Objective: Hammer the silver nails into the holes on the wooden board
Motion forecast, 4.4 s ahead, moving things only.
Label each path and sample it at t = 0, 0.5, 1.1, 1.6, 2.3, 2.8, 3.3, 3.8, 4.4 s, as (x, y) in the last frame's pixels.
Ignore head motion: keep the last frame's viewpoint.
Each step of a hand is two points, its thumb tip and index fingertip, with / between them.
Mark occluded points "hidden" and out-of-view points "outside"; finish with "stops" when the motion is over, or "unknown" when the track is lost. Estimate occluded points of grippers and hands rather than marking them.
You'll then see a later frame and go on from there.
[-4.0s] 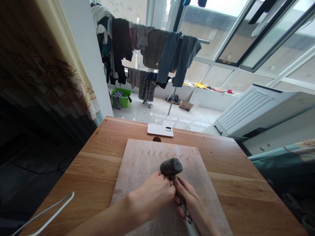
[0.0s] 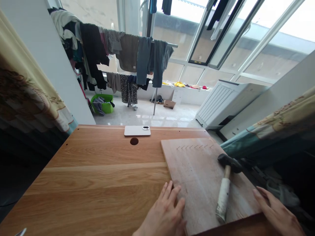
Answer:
wooden board: (206, 178) (197, 179) (148, 183) stops
silver nail: (177, 149) (177, 149) (177, 149) (177, 149) (127, 148) (126, 149) (134, 160) (133, 162) (136, 185)
silver nail: (181, 148) (181, 148) (181, 148) (181, 148) (181, 148) (181, 148) (181, 148) (181, 148) (133, 148)
silver nail: (205, 146) (205, 146) (205, 146) (205, 146) (205, 146) (205, 146) (205, 146) (205, 146) (161, 148)
silver nail: (211, 146) (211, 146) (211, 146) (211, 146) (167, 149) (167, 149) (157, 157) (152, 175) (152, 175)
left hand: (187, 222)/(185, 202) (169, 210)/(173, 203) (103, 194)/(107, 190) (125, 149)/(123, 148) (124, 151)/(124, 152) (124, 151)/(124, 152) (132, 157)/(130, 161) (133, 157)/(128, 165) (132, 152)/(133, 152)
right hand: (255, 189)/(253, 188) (248, 195)/(245, 190) (198, 174)/(195, 171) (171, 140)/(170, 140) (168, 146)/(168, 147) (168, 146)/(168, 149) (157, 153)/(158, 157) (160, 145)/(157, 139) (162, 147)/(157, 141)

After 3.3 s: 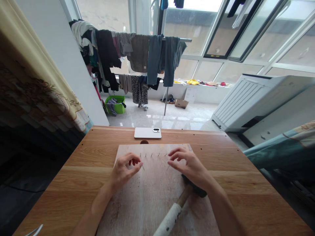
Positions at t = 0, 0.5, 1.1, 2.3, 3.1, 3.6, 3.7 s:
silver nail: (143, 167) (142, 168) (146, 194) stops
silver nail: (140, 155) (140, 155) (142, 155) (149, 183) stops
silver nail: (146, 155) (146, 155) (146, 155) (146, 155) (148, 155) (147, 167) (145, 172)
silver nail: (152, 155) (152, 155) (152, 155) (152, 155) (151, 155) (150, 164) (151, 169)
silver nail: (173, 155) (173, 155) (173, 154) (155, 182) stops
silver nail: (169, 164) (163, 183) stops
left hand: (141, 162)/(140, 165) (143, 162)/(138, 170) (141, 156)/(143, 156) (143, 157)/(145, 156) (148, 154)/(149, 155) (147, 167)/(146, 167) (142, 171)/(142, 169)
right hand: (169, 159)/(170, 163) (172, 150)/(169, 143) (174, 152)/(168, 146) (158, 152)/(161, 155) (150, 152)/(150, 156) (151, 160)/(151, 161) (151, 161)/(152, 159)

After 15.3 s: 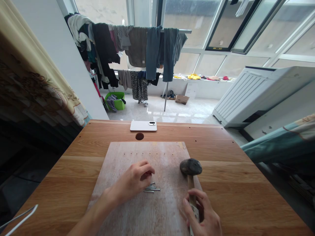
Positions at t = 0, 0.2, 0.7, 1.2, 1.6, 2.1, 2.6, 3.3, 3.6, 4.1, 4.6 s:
black-headed hammer with white grip: (192, 197) (193, 197) (193, 198) (192, 199) (194, 198) (197, 193) (193, 192) (193, 183) (190, 182) (191, 181) (187, 182)
silver nail: (152, 174) (153, 174) (166, 157) (172, 155) (172, 157) (172, 158) (173, 152) stops
left hand: (148, 176)/(154, 178) (149, 176)/(156, 177) (165, 158)/(170, 157) (172, 157)/(174, 156) (172, 158)/(174, 159) (171, 157)/(173, 158) (173, 152)/(174, 153) (172, 153)/(175, 154) (172, 153)/(175, 155) (173, 155)/(176, 151) (173, 154)/(177, 150)
right hand: (185, 199)/(188, 195) (185, 199)/(188, 195) (186, 198)/(188, 196) (186, 197)/(188, 194) (188, 199)/(191, 188) (188, 186)/(187, 185) (185, 184)/(186, 179) (185, 174)/(184, 175) (189, 171)/(185, 171) (189, 174)/(185, 165) (183, 177)/(179, 184)

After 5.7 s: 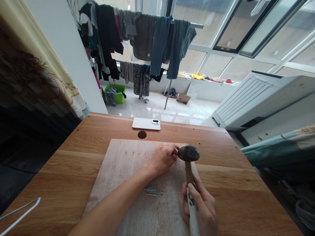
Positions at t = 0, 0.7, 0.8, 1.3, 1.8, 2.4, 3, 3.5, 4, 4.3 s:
right hand: (188, 183)/(182, 188) (189, 183)/(182, 188) (188, 183)/(182, 182) (190, 183)/(182, 186) (190, 183)/(183, 187) (192, 182)/(188, 183) (190, 183)/(184, 189) stops

